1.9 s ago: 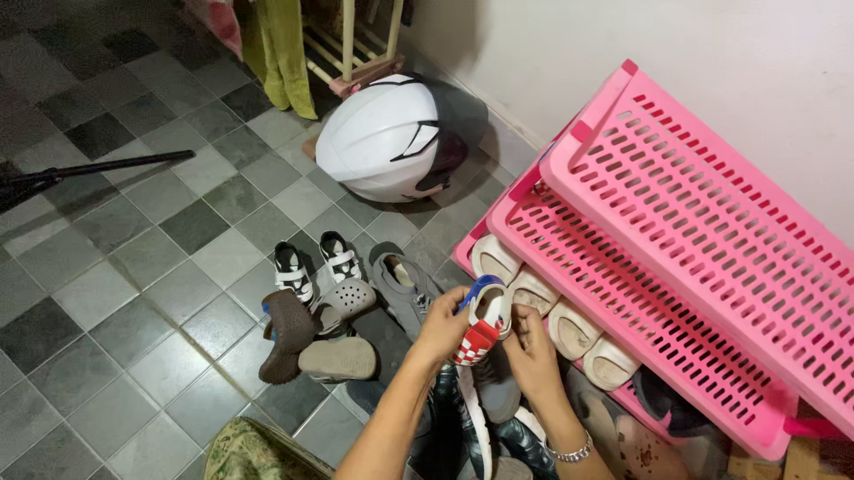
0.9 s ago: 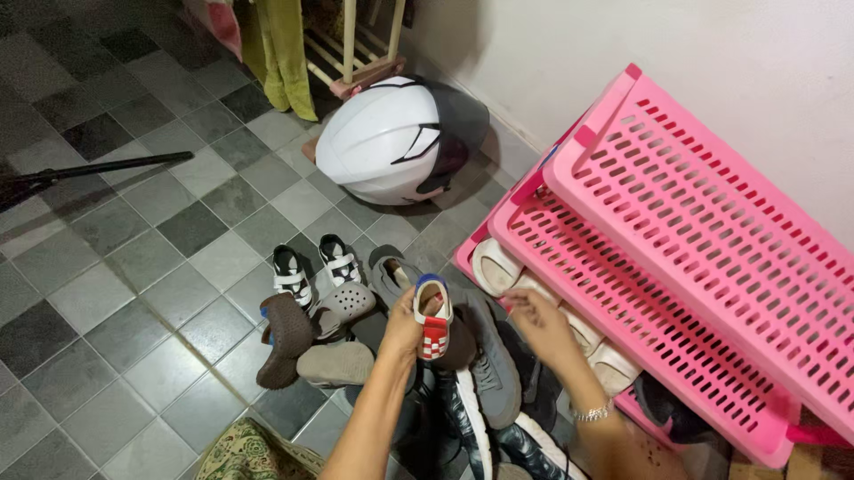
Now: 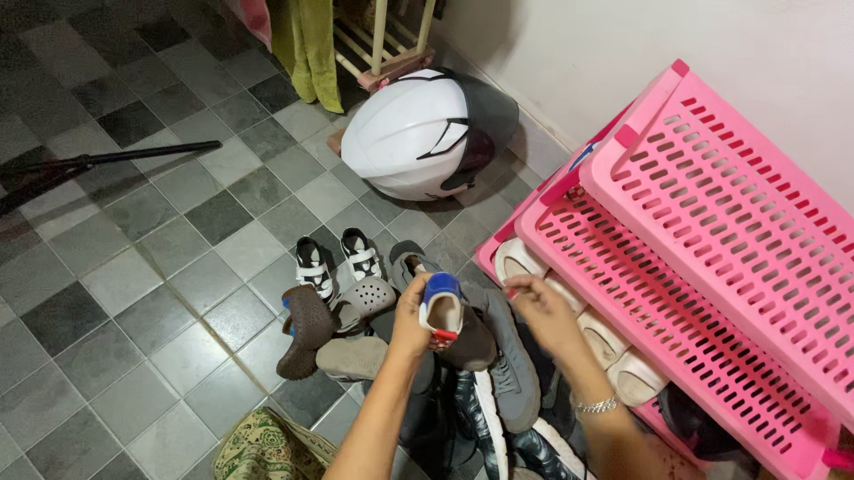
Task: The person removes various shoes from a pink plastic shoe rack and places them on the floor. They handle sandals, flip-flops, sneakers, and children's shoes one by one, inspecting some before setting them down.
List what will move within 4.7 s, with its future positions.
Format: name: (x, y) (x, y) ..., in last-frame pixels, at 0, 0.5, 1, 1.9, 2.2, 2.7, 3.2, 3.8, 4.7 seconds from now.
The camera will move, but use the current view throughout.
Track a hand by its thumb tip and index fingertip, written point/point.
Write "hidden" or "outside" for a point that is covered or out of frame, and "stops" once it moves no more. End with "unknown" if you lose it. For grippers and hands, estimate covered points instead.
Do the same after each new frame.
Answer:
red-checkered white and blue child's shoe: (442, 308) (471, 323) (487, 337) (487, 335) (477, 333) (472, 338) (483, 341) (489, 326) (467, 337)
left hand: (446, 296)/(446, 281) (470, 309)/(469, 290) (484, 323)/(480, 301) (487, 323)/(478, 302) (484, 316)/(479, 295) (474, 309)/(481, 306) (490, 327)/(489, 304) (495, 325)/(492, 303) (474, 316)/(472, 302)
right hand: (516, 300)/(508, 285) (491, 345)/(494, 313) (503, 345)/(512, 328) (505, 344)/(513, 329) (502, 338)/(505, 315) (500, 339)/(498, 321) (508, 334)/(496, 324) (511, 327)/(503, 314) (487, 338)/(480, 324)

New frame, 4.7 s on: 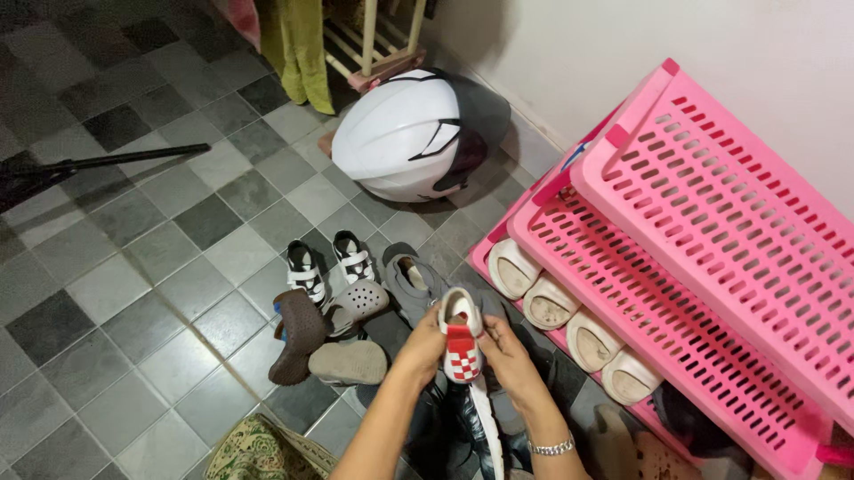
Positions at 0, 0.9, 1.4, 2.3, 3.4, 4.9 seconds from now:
red-checkered white and blue child's shoe: (460, 336) (398, 311) (398, 301) (396, 318) stops
red-checkered white and blue child's shoe: (574, 157) (574, 157) (565, 183) (468, 303) (517, 351) (354, 350)
left hand: (466, 315)/(465, 301) (375, 300)/(367, 282) (390, 300)/(385, 289) (477, 333)/(463, 286) (501, 388)/(498, 336) (556, 357)/(549, 307)
right hand: (481, 336)/(473, 323) (554, 207)/(564, 190) (561, 203)/(575, 188) (508, 335)/(512, 322) (515, 335)/(511, 326) (481, 381)/(485, 377)

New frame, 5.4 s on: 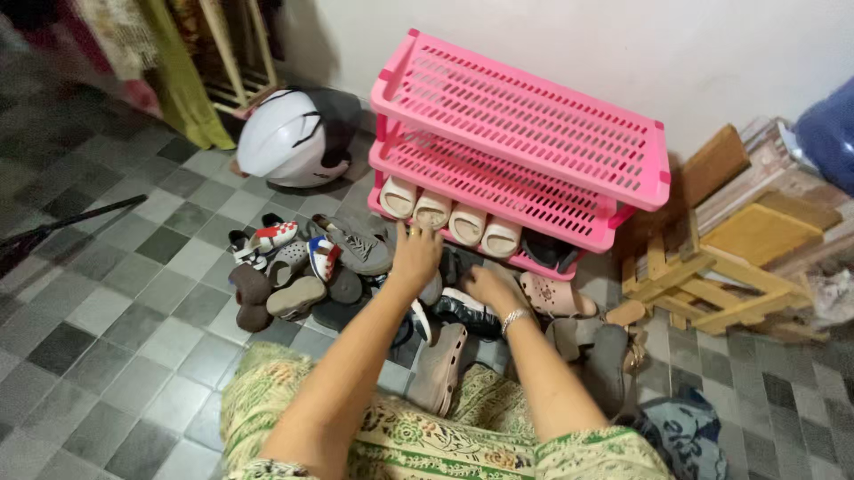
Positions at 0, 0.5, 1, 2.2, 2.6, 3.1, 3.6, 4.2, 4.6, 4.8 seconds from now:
black slide sandal: (563, 256) (563, 256) (563, 256) (563, 256) (563, 256) (569, 258) (570, 266) (555, 273) (554, 276) (554, 281)
left hand: (436, 246)/(437, 229) (454, 293)/(452, 278) (460, 259)/(459, 248) (440, 293)/(435, 288) (422, 306)/(422, 296) (453, 320)/(454, 310) (451, 335)/(464, 301) (442, 335)/(462, 299) (443, 334)/(465, 298) (440, 324)/(464, 298)
right hand: (462, 281)/(470, 276) (438, 344)/(437, 333) (445, 321)/(454, 310) (547, 279)/(548, 278) (563, 271)/(567, 275) (562, 271)/(575, 282) (558, 294)/(560, 313) (530, 303)/(531, 325) (547, 279)/(568, 287) (554, 288)/(574, 297)

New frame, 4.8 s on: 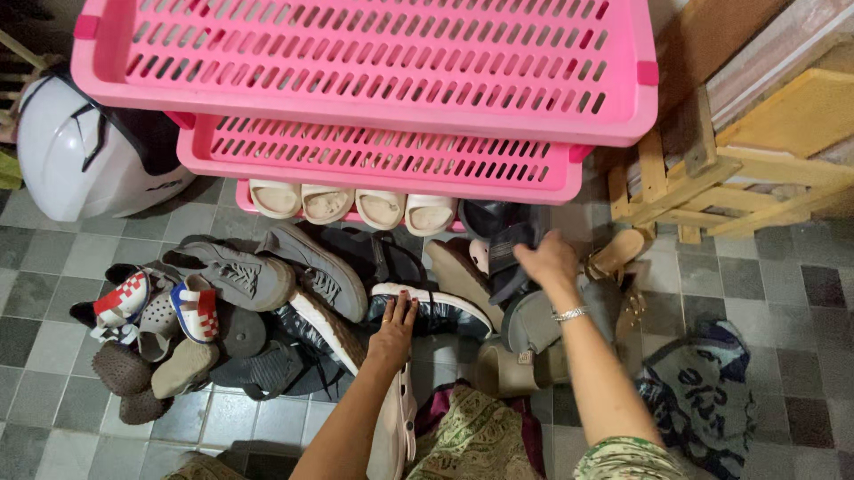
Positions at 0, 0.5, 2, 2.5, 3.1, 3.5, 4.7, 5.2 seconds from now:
black slide sandal: (511, 260) (523, 249) (567, 233) stops
black slide sandal: (486, 217) (486, 217) (486, 222) (490, 234) (627, 245) (614, 246) stops
white ribbed slide sandal: (430, 213) (430, 213) (430, 213) (430, 213) (430, 213) (430, 213) (458, 228) (477, 290)
left hand: (398, 343)/(414, 299) (399, 340)/(417, 298) (396, 334)/(416, 292) (394, 338)/(414, 294) (397, 334)/(416, 292) (394, 335)/(414, 296) (401, 347)/(419, 303) (414, 376)/(419, 324)
right hand: (517, 253)/(547, 249) (516, 266)/(545, 260) (494, 240)/(494, 246) (501, 259)/(499, 260) (674, 272)/(667, 280) (554, 271)/(551, 282) (492, 245)/(493, 244) (531, 263)/(522, 258)

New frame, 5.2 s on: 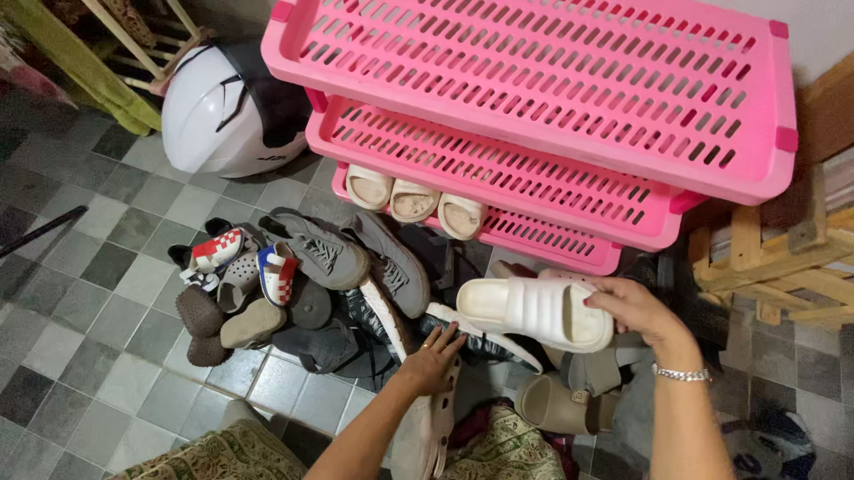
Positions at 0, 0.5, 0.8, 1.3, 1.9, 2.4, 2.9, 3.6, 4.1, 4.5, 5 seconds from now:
white ribbed slide sandal: (536, 312) (433, 261) (397, 291) (397, 291) (397, 291) (397, 291) (397, 291) (397, 291) (396, 296) (404, 293) (430, 294)
white ribbed slide sandal: (460, 216) (460, 216) (460, 216) (460, 216) (465, 205) (469, 233) (431, 271) (297, 209) (303, 198) stops
left hand: (447, 388)/(461, 338) (363, 351)/(343, 315) (362, 363)/(321, 331) (364, 356)/(322, 331) (346, 347)/(323, 325) (350, 351)/(327, 329) (364, 361)/(326, 334) (345, 354)/(324, 332) stops
right hand: (592, 300)/(582, 294) (490, 281)/(492, 283) (473, 303)/(484, 310) (485, 226)/(486, 230) (494, 225)/(496, 227) (507, 269)/(506, 269) (510, 291)/(488, 284) (354, 240)/(357, 227) (406, 296)/(410, 290) (425, 290)/(431, 269) (458, 312)/(460, 281)

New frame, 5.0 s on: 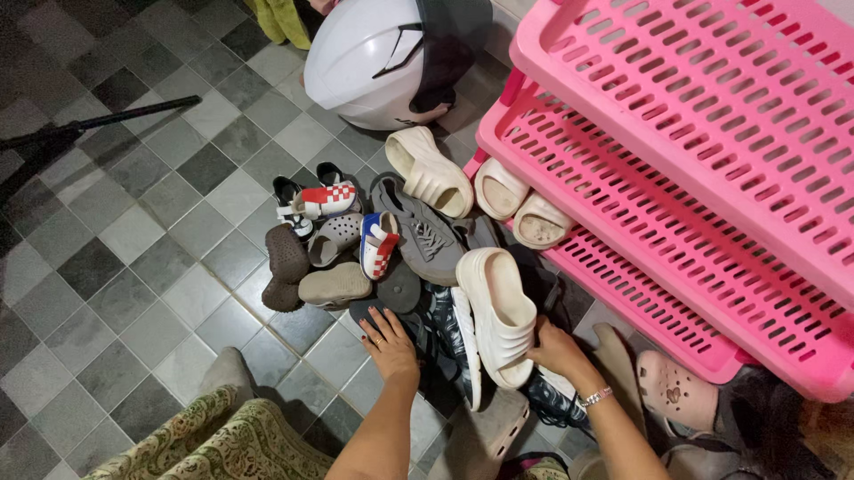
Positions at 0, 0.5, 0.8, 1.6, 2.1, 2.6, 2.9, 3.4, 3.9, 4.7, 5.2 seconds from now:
white ribbed slide sandal: (498, 316) (490, 281) (481, 288) (418, 258) (481, 101) stops
worn cream slide sandal: (542, 221) (542, 221) (542, 221) (542, 221) (542, 221) (542, 221) (549, 224) (537, 257) (453, 285) (404, 127) (404, 127)
left hand: (398, 342)/(385, 309) (403, 338)/(387, 306) (400, 337)/(388, 307) (400, 342)/(387, 307) (399, 343)/(386, 311) (414, 360)/(390, 317) (411, 356)/(388, 314) (416, 358)/(387, 310) (400, 339)/(384, 303) stops
right hand: (526, 351)/(536, 319) (508, 320)/(518, 305) (480, 333)/(477, 330) (447, 301)/(445, 298) (447, 274)/(438, 267) (552, 253)/(546, 254) (555, 230)/(548, 243) (528, 297)/(530, 298) (473, 333)/(466, 342) (405, 297)/(391, 301) (506, 236)/(496, 229)

